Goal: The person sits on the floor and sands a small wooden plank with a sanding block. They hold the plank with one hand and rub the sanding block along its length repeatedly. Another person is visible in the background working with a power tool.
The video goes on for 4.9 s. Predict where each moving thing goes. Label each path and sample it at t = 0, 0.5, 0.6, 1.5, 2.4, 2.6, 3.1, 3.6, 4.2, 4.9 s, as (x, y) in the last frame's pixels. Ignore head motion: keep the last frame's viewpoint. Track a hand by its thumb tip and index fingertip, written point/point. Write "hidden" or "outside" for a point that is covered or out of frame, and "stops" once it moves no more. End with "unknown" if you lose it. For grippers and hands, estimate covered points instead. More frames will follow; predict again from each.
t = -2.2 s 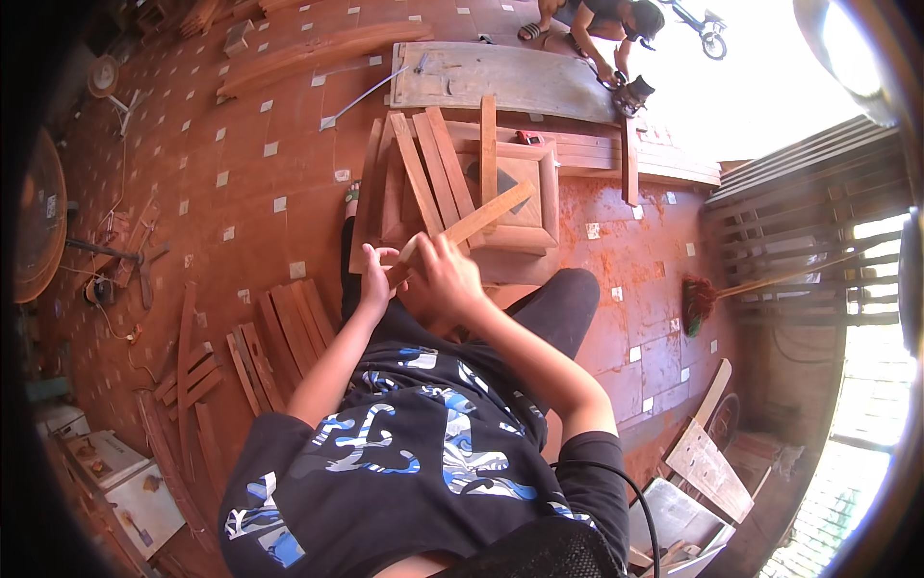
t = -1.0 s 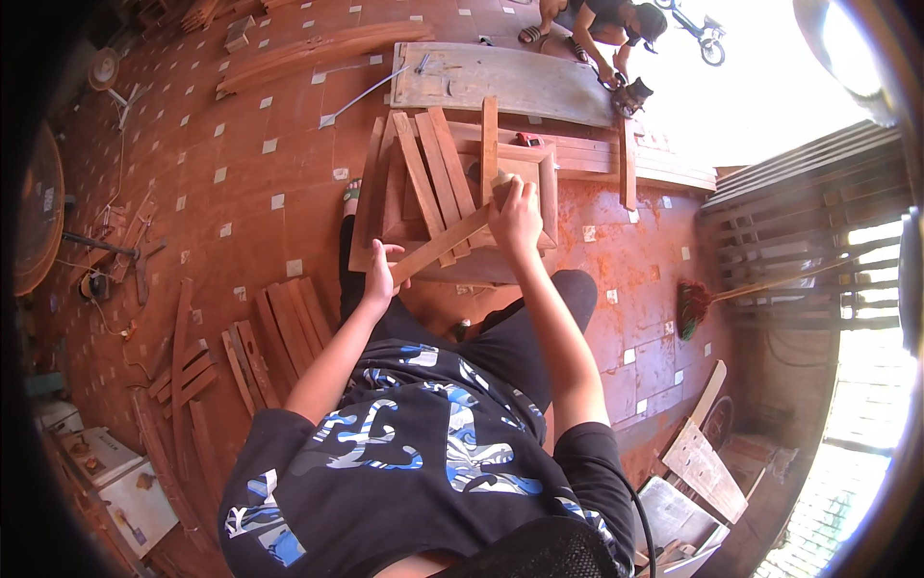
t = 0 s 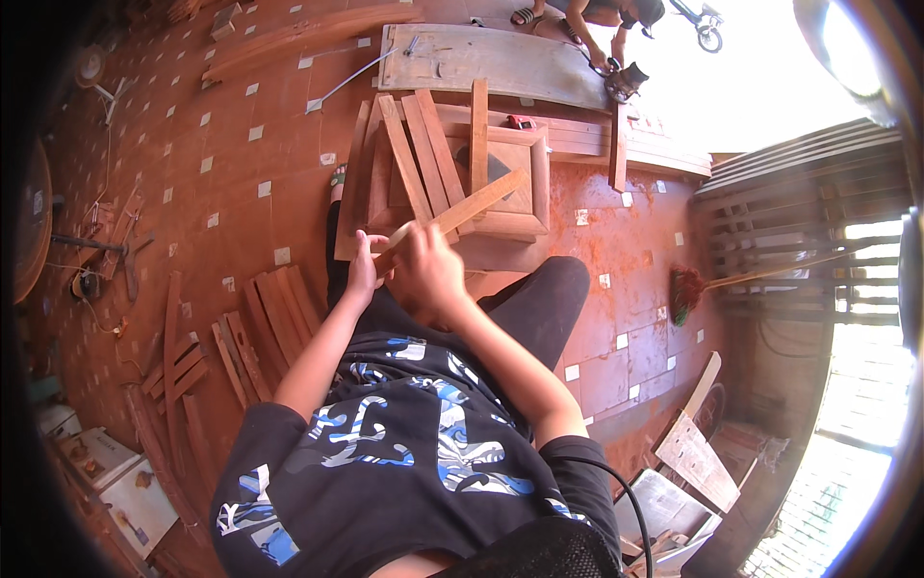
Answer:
cylindrical sanding block: (403, 238) (496, 175) (475, 187) (413, 232) (401, 255) (451, 198) (418, 237) (521, 161) (518, 160) (445, 208)
right hand: (402, 255)/(418, 221) (481, 184)/(508, 165) (462, 201)/(487, 178) (414, 247)/(431, 214) (404, 272)/(414, 235) (449, 218)/(461, 188) (420, 252)/(435, 216) (505, 168)/(530, 151) (505, 170)/(529, 152) (436, 225)/(453, 196)

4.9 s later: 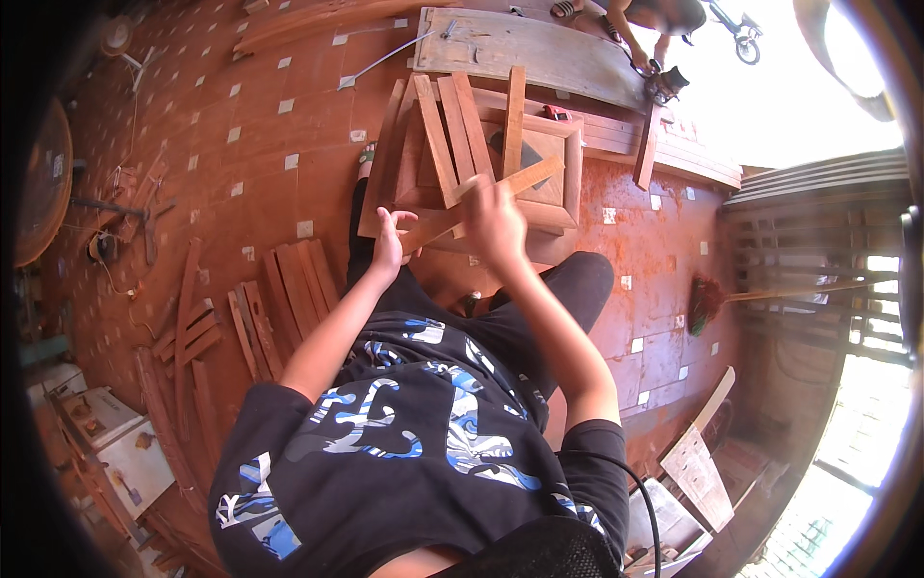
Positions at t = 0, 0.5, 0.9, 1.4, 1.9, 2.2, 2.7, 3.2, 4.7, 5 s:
cylindrical sanding block: (471, 192) (467, 195) (518, 216) (530, 213) (435, 230) (558, 175) (443, 223) (516, 192) (549, 176) (526, 186)
left hand: (378, 208)/(413, 220) (392, 208)/(416, 219) (420, 222)/(422, 218) (429, 230)/(427, 223) (409, 214)/(424, 234) (414, 215)/(430, 235) (406, 213)/(433, 231) (405, 207)/(436, 220) (402, 209)/(424, 221) (401, 208)/(425, 219)
right hand: (461, 209)/(479, 181) (461, 212)/(482, 181) (501, 225)/(530, 198) (514, 213)/(547, 195) (435, 249)/(447, 213) (541, 180)/(568, 166) (444, 241)/(457, 205) (501, 199)/(526, 179) (533, 181)/(560, 164) (512, 192)/(536, 171)

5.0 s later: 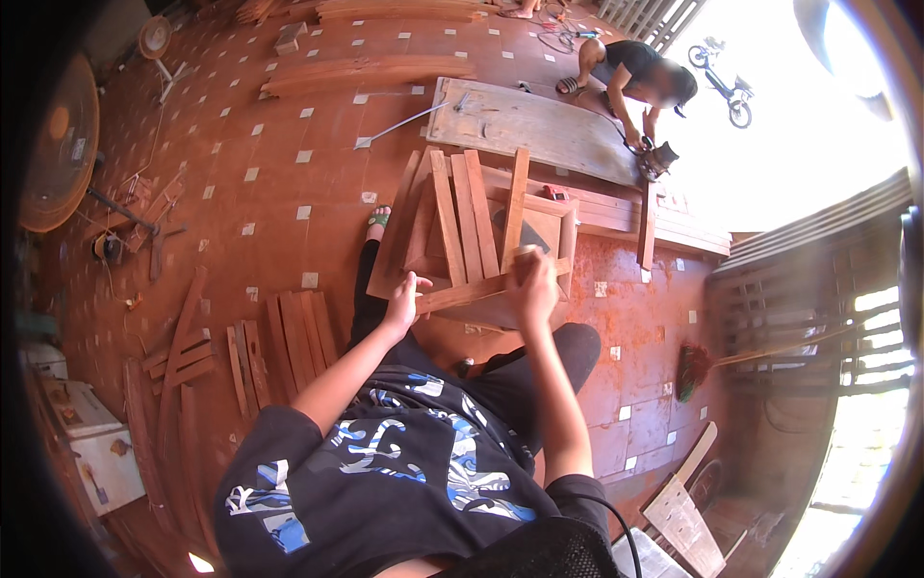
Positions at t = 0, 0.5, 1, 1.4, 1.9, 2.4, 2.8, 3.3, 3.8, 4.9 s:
narrow wooden plank: (488, 286) (487, 286) (491, 282) (489, 286) (494, 284) (489, 286) (495, 285) (487, 289) (492, 290) (460, 245)
cylindrical sanding block: (525, 262) (554, 257) (423, 295) (554, 257) (432, 287) (548, 254) (437, 290) (526, 263) (562, 256) (615, 285)
left hand: (410, 271)/(430, 284) (411, 271)/(428, 281) (407, 270)/(423, 281) (412, 271)/(428, 282) (407, 271)/(423, 281) (413, 274)/(428, 284) (410, 277)/(424, 286) (419, 279)/(432, 288) (417, 275)/(429, 283) (387, 268)/(402, 276)
right hand: (513, 266)/(535, 248) (538, 259)/(561, 245) (424, 311)/(439, 279) (538, 260)/(563, 247) (430, 305)/(446, 274) (531, 259)/(556, 243) (434, 307)/(452, 275) (509, 269)/(536, 250) (545, 259)/(570, 250) (635, 286)/(607, 255)

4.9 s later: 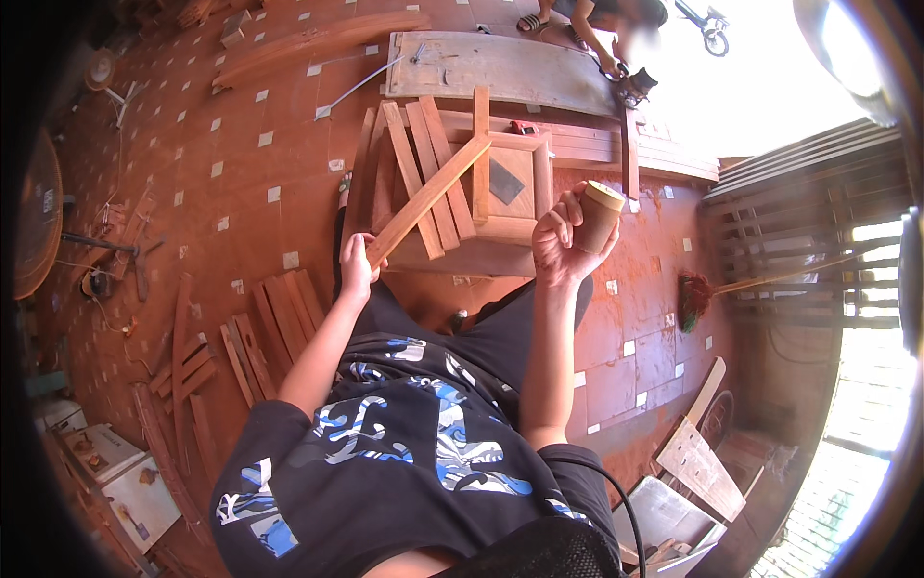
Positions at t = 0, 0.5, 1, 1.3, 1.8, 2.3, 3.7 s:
narrow wooden plank: (430, 195) (445, 208) (447, 213) (451, 215) (450, 217) (450, 217) (458, 214)
cylindrical sanding block: (598, 217) (618, 240) (625, 246) (628, 251) (628, 254) (580, 211) (426, 224)
right hand: (621, 216)/(585, 185) (634, 236)/(604, 208) (639, 234)/(616, 214) (629, 235)/(619, 225) (626, 240)/(618, 236) (589, 218)/(575, 192) (426, 235)/(441, 203)

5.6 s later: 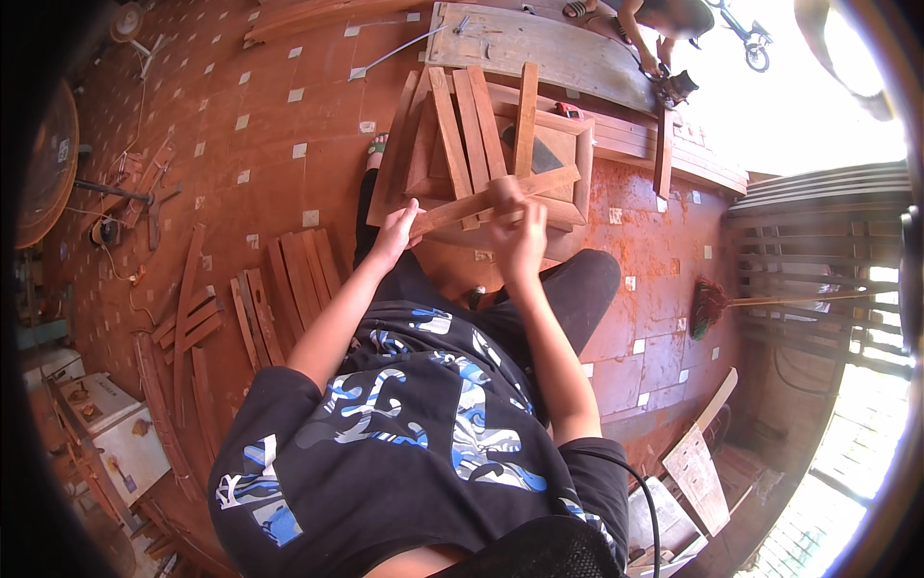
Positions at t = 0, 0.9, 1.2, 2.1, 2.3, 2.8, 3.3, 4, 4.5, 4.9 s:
narrow wooden plank: (488, 199) (499, 193) (495, 197) (485, 197) (498, 194) (501, 196) (516, 190) (503, 191) stops
cylindrical sanding block: (507, 197) (461, 199) (549, 189) (497, 188) (430, 213) (570, 190) (567, 189) (473, 199) (567, 184) (443, 215)
left hand: (416, 202)/(427, 221) (427, 207)/(429, 216) (421, 204)/(428, 214) (408, 191)/(422, 208) (414, 194)/(424, 209) (442, 204)/(418, 197) (475, 196)/(440, 204) (423, 198)/(418, 224) (415, 195)/(410, 222) (415, 199)/(415, 227)
right hand: (496, 222)/(516, 202) (461, 225)/(480, 201) (529, 201)/(555, 193) (490, 212)/(511, 197) (438, 243)/(449, 217) (557, 200)/(582, 196) (554, 198)/(580, 195) (475, 226)/(488, 205) (545, 195)/(569, 186) (444, 240)/(461, 220)

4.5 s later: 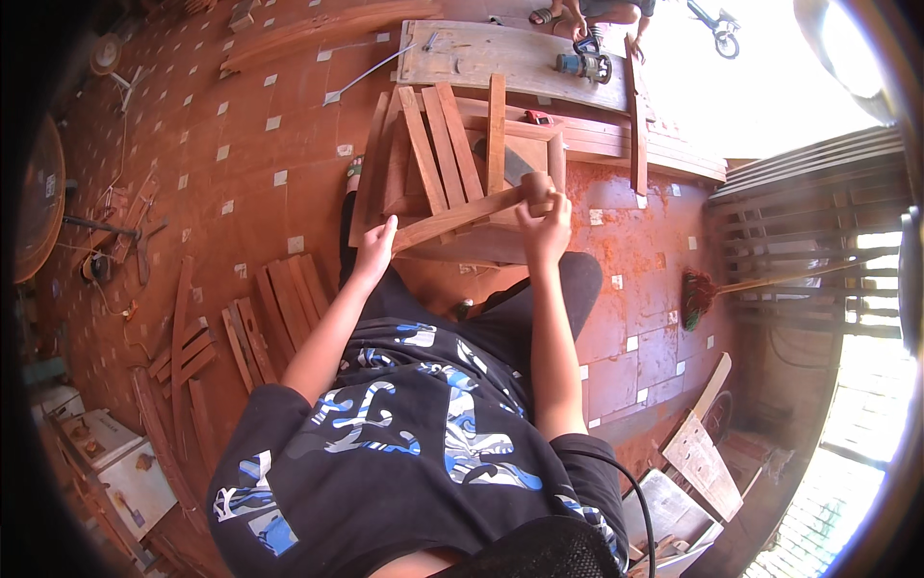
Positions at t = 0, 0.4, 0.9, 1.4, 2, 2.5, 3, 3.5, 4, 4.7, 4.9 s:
cylindrical sanding block: (539, 191) (420, 233) (545, 200) (467, 206) (418, 227) (493, 201) (523, 196) (424, 222) (500, 198) (506, 194) (428, 213)
right hand: (518, 203)/(541, 193) (422, 257)/(438, 237) (523, 207)/(551, 204) (456, 229)/(479, 208) (419, 255)/(430, 229) (475, 221)/(500, 207) (501, 210)/(529, 196) (422, 246)/(441, 223) (482, 215)/(507, 202) (485, 208)/(511, 199) (425, 233)/(445, 216)

